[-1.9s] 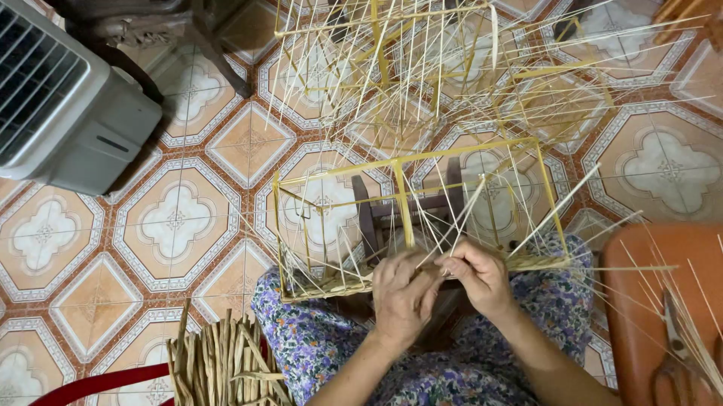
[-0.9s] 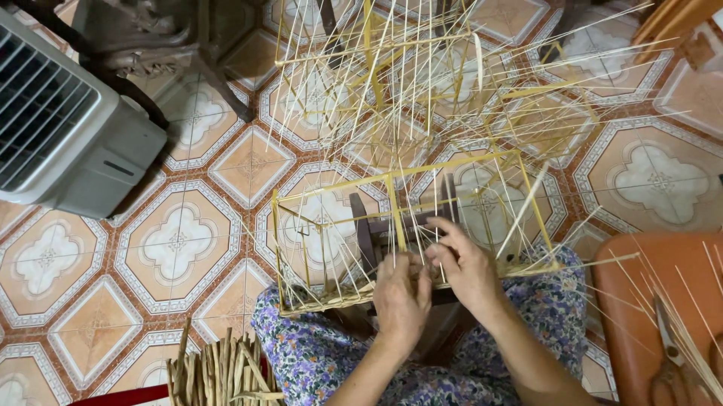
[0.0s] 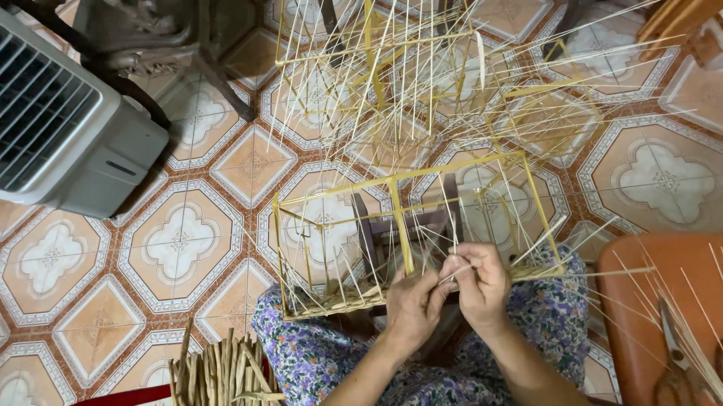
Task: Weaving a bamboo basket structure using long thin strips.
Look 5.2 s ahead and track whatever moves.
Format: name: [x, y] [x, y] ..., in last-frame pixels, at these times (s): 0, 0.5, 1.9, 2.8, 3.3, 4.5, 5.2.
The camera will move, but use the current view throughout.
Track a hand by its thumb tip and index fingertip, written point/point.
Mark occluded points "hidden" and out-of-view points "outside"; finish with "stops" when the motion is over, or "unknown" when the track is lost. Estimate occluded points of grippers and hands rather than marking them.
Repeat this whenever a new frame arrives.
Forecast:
left hand: [453, 284]/[442, 284] [449, 269]/[438, 271] [465, 278]/[462, 276] [461, 260]/[456, 259] [464, 263]/[457, 261] [473, 288]/[448, 254] [485, 277]/[481, 274]
right hand: [458, 258]/[459, 249] [434, 213]/[433, 199] [478, 251]/[468, 242] [510, 290]/[511, 273] [481, 245]/[487, 223] [477, 236]/[477, 226] [502, 247]/[502, 239]

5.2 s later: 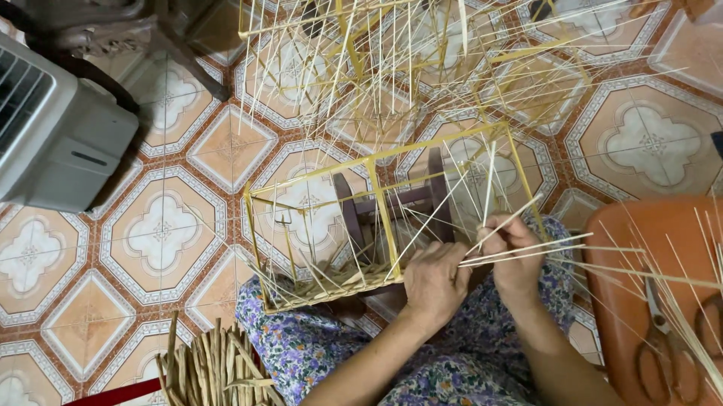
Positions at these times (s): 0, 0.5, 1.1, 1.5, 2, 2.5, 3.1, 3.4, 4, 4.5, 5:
yellow wire basket frame with woven side and bamboo strips: [393, 223] [388, 225] [387, 228] [389, 223] [390, 225] [393, 231] [388, 228] [388, 223] [387, 225] [389, 226] [373, 213]
left hand: [468, 264]/[464, 261] [462, 246]/[457, 240] [481, 265]/[474, 253] [490, 261]/[489, 257] [486, 267]/[484, 266] [482, 266]/[484, 259] [479, 252]/[475, 245] [479, 234]/[478, 236] [478, 236]/[481, 242] [494, 249]/[480, 244] [420, 253]/[419, 238]
right hand: [485, 231]/[485, 223] [477, 215]/[475, 195] [471, 198]/[460, 187] [501, 217]/[485, 207] [513, 242]/[497, 229] [500, 213]/[485, 202] [475, 193]/[476, 175] [534, 278]/[532, 262] [509, 222]/[512, 213] [509, 207]/[503, 199] [538, 240]/[549, 207]

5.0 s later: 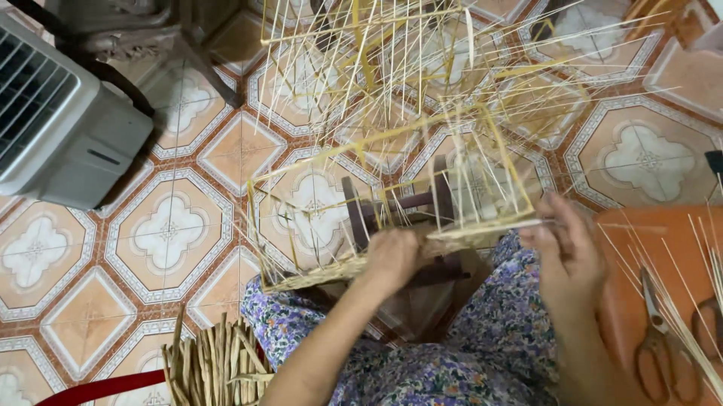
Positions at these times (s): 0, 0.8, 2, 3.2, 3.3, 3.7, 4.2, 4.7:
yellow wire basket frame with woven side and bamboo strips: [386, 203] [364, 138] [413, 219] [403, 218] [400, 220] [411, 219] stops
left hand: [429, 245]/[428, 232] [142, 129]/[188, 99] [294, 300]/[299, 291] [305, 294]/[301, 289] [316, 308]/[309, 289] [332, 275]/[330, 267] [328, 256]/[333, 263] [356, 298]/[344, 259]
right hand: [542, 227]/[552, 197] [519, 124]/[512, 103] [420, 277]/[415, 262] [469, 357]/[449, 329] [410, 368]/[391, 345] [350, 267]/[357, 258] [357, 243]/[358, 257] [345, 245]/[346, 252]

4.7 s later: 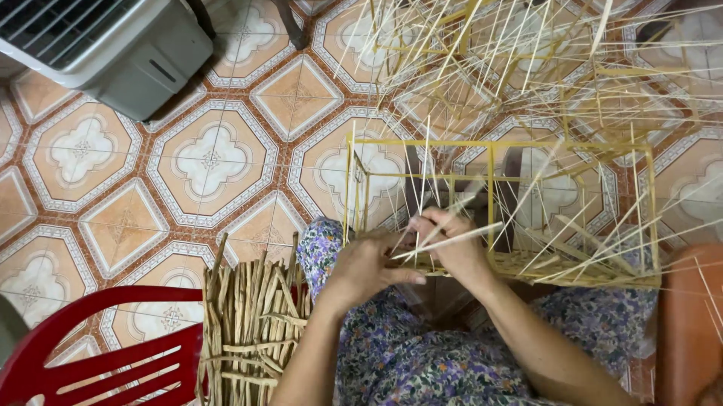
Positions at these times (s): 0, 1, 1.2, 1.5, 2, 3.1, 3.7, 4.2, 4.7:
yellow wire basket frame with woven side and bamboo strips: [497, 217] [498, 217] [497, 216] [497, 216] [496, 216] [502, 200] stops
left hand: [425, 282]/[414, 240] [441, 256]/[441, 250] [432, 236]/[428, 235] [427, 234]/[429, 232] [423, 225]/[430, 228] [436, 257]/[440, 258] [438, 264]/[434, 256] [441, 270]/[435, 261] [431, 258]/[429, 244]
right hand: [413, 225]/[411, 233] [454, 251]/[456, 249] [459, 224]/[457, 220] [460, 210]/[460, 205] [455, 200]/[453, 202] [417, 265]/[394, 256] [468, 265]/[468, 256] [466, 267]/[459, 254] [493, 283]/[513, 291]

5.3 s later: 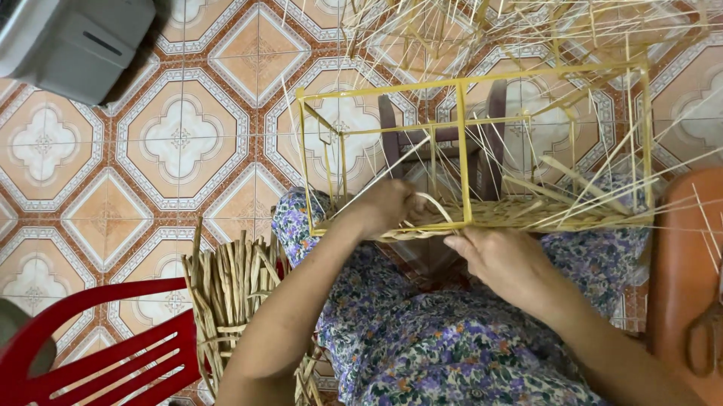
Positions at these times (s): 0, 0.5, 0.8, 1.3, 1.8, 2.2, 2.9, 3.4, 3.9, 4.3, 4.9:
yellow wire basket frame with woven side and bamboo strips: [472, 156] [467, 156] [474, 158] [475, 167] [468, 163] [469, 170] [461, 170] [464, 173] [469, 170] [466, 168] [457, 175]
left hand: [424, 208]/[419, 210] [390, 127]/[406, 147] [289, 131]/[264, 96] [336, 214]/[334, 219] [284, 207]/[271, 191] [490, 255]/[499, 231] [494, 175]/[490, 164] [483, 174]/[490, 154] [483, 253]/[489, 235] [479, 251]/[479, 247] [478, 221]/[470, 216]
right hand: [452, 244]/[461, 246] [473, 232]/[465, 220] [437, 235]/[435, 207] [452, 203]/[440, 199] outside/[696, 254] [528, 271]/[527, 244] [504, 180]/[497, 173] [479, 223]/[482, 212] [486, 245]/[491, 244] [488, 248]/[492, 246] [473, 172]/[470, 180]

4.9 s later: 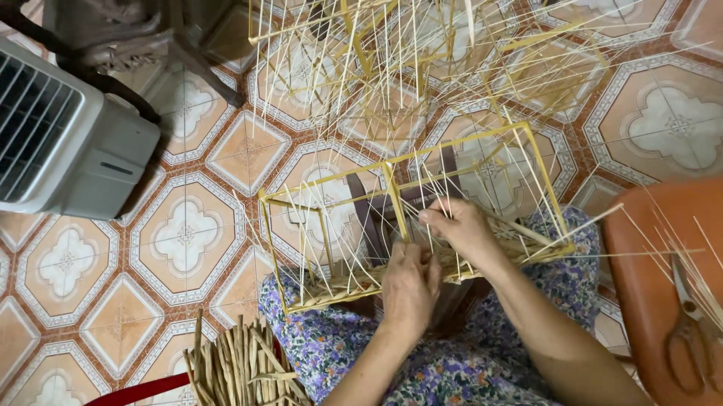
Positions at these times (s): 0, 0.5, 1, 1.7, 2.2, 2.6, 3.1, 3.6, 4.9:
left hand: [434, 259]/[425, 256] [426, 251]/[417, 248] [460, 271]/[449, 263] [454, 269]/[442, 265] [458, 283]/[455, 281] [458, 286]/[451, 288] [463, 268]/[453, 266] [471, 276]/[466, 271] [471, 266]/[462, 263]
right hand: [424, 215]/[425, 222] [442, 244]/[444, 227] [442, 230]/[439, 223] [447, 240]/[445, 232] [467, 266]/[466, 270] [472, 279]/[470, 279] [445, 207]/[432, 221] [487, 249]/[462, 256] [437, 184]/[426, 205]

